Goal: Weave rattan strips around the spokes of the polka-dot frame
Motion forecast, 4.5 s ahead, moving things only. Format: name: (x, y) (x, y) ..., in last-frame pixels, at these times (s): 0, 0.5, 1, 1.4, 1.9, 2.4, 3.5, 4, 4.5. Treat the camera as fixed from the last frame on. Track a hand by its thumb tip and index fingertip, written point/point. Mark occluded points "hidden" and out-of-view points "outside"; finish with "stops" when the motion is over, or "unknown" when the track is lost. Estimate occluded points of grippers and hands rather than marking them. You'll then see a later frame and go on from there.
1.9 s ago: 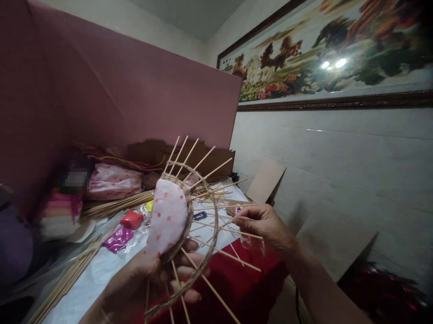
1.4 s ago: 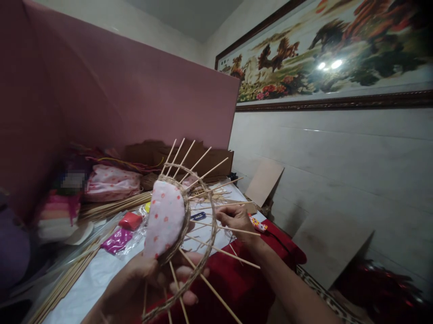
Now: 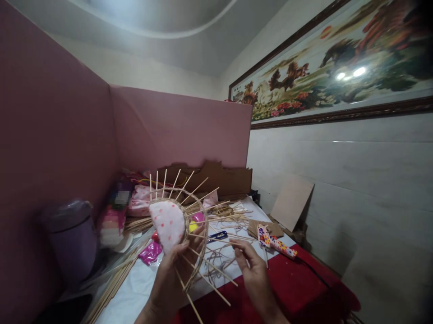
polka-dot semicircular frame with wooden spokes: (175, 225) (162, 222) (223, 260) (229, 256) (230, 254) (221, 236) (228, 245) (223, 246) (220, 255)
thin tan rattan strip: hidden hidden hidden hidden (187, 236) (186, 227) hidden (200, 207) hidden
left hand: (190, 241)/(197, 226) (194, 241)/(197, 235) (194, 236)/(200, 225) (205, 249)/(208, 234) (198, 237)/(198, 229) (189, 227)/(190, 231) unknown
right hand: (236, 248)/(230, 242) (234, 283)/(220, 281) (220, 246)/(203, 269) (227, 237)/(225, 247) (230, 234)/(227, 237) (220, 219)/(217, 225) (229, 227)/(210, 234) (226, 231)/(208, 241) (224, 247)/(205, 255)

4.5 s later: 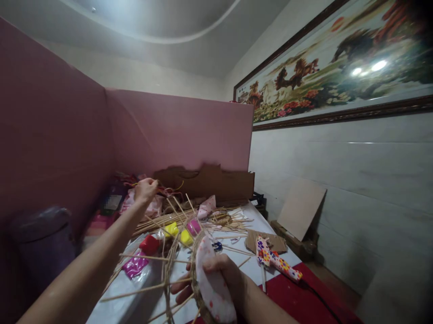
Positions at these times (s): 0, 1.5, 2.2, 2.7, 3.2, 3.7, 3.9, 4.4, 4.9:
polka-dot semicircular frame with wooden spokes: (204, 277) (215, 266) (213, 269) (213, 269) (216, 261) (217, 259) (218, 257) (217, 257) (215, 259)
thin tan rattan strip: hidden (178, 247) (176, 250) (177, 252) (177, 254) (170, 257) (171, 256) stops
right hand: (209, 268)/(187, 276) (216, 246)/(207, 255) (215, 249)/(204, 258) (215, 247)/(204, 255) (218, 241)/(211, 246) (219, 240)/(215, 244) (219, 238)/(217, 241) (219, 238)/(217, 242) (216, 241)/(214, 245)

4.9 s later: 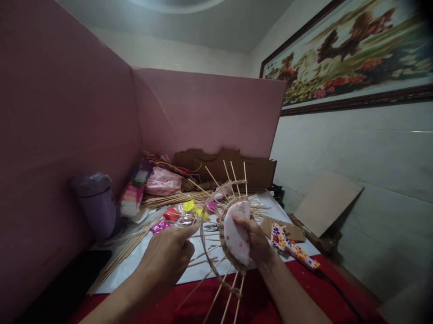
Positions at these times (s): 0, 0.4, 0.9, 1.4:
polka-dot semicircular frame with wooden spokes: (231, 232) (231, 233) (231, 233) (240, 232)
left hand: (184, 244)/(203, 226) (181, 243)/(202, 225) (187, 251)/(200, 240) (192, 249)/(207, 239)
right hand: (233, 217)/(230, 220) (233, 218)/(230, 221) (234, 217)/(230, 219) (241, 213)/(237, 216)

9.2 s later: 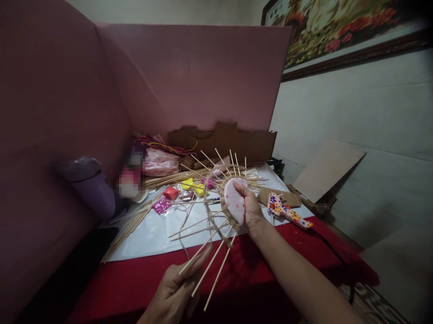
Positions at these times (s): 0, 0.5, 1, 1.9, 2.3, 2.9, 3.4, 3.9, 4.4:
thin tan rattan strip: (183, 241) (179, 246) (175, 250) (177, 251) (179, 253) (191, 231) (202, 257) (208, 263) (205, 262)
left hand: (201, 271)/(212, 247) (193, 274)/(200, 252) (205, 283)/(204, 250) (208, 287)/(213, 246) (211, 290)/(211, 247) (210, 267)/(218, 278) (200, 227)/(198, 223) (204, 225)/(203, 220) (202, 234)/(198, 233)

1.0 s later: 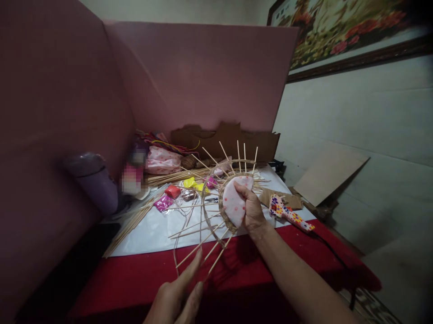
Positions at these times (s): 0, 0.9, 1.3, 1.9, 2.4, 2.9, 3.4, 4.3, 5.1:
polka-dot semicircular frame with wooden spokes: (232, 198) (231, 199) (231, 200) (233, 198) (236, 196) (235, 197) (237, 196) stops
thin tan rattan strip: (177, 248) (179, 248) (180, 250) (193, 229) (204, 255) (209, 261) (206, 260) (208, 273) (215, 271)
left hand: (206, 281)/(205, 249) (209, 285)/(214, 245) (211, 288)/(212, 245) (211, 265)/(219, 276) (201, 225)/(199, 221) (206, 224)/(204, 219) (204, 233)/(199, 231) (206, 235)/(198, 229) (212, 241)/(207, 224)

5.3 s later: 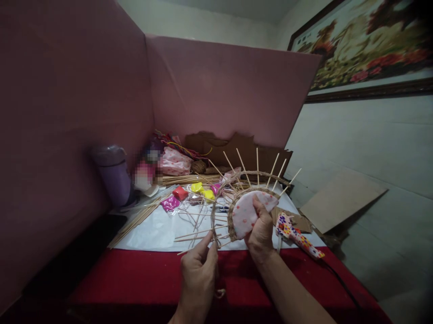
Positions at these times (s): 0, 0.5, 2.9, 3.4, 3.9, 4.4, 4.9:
polka-dot semicircular frame with wooden spokes: (249, 206) (243, 206) (226, 213) (227, 212) (235, 212) (247, 185) (249, 183)
thin tan rattan strip: (218, 281) (206, 259) hidden hidden (186, 239) (187, 230) (201, 207)
left hand: (218, 242)/(213, 230) (210, 226)/(209, 228) (197, 212)/(199, 217) (196, 212)/(198, 218) (195, 208)/(195, 215) (200, 199)/(203, 201) (202, 204)/(206, 204)

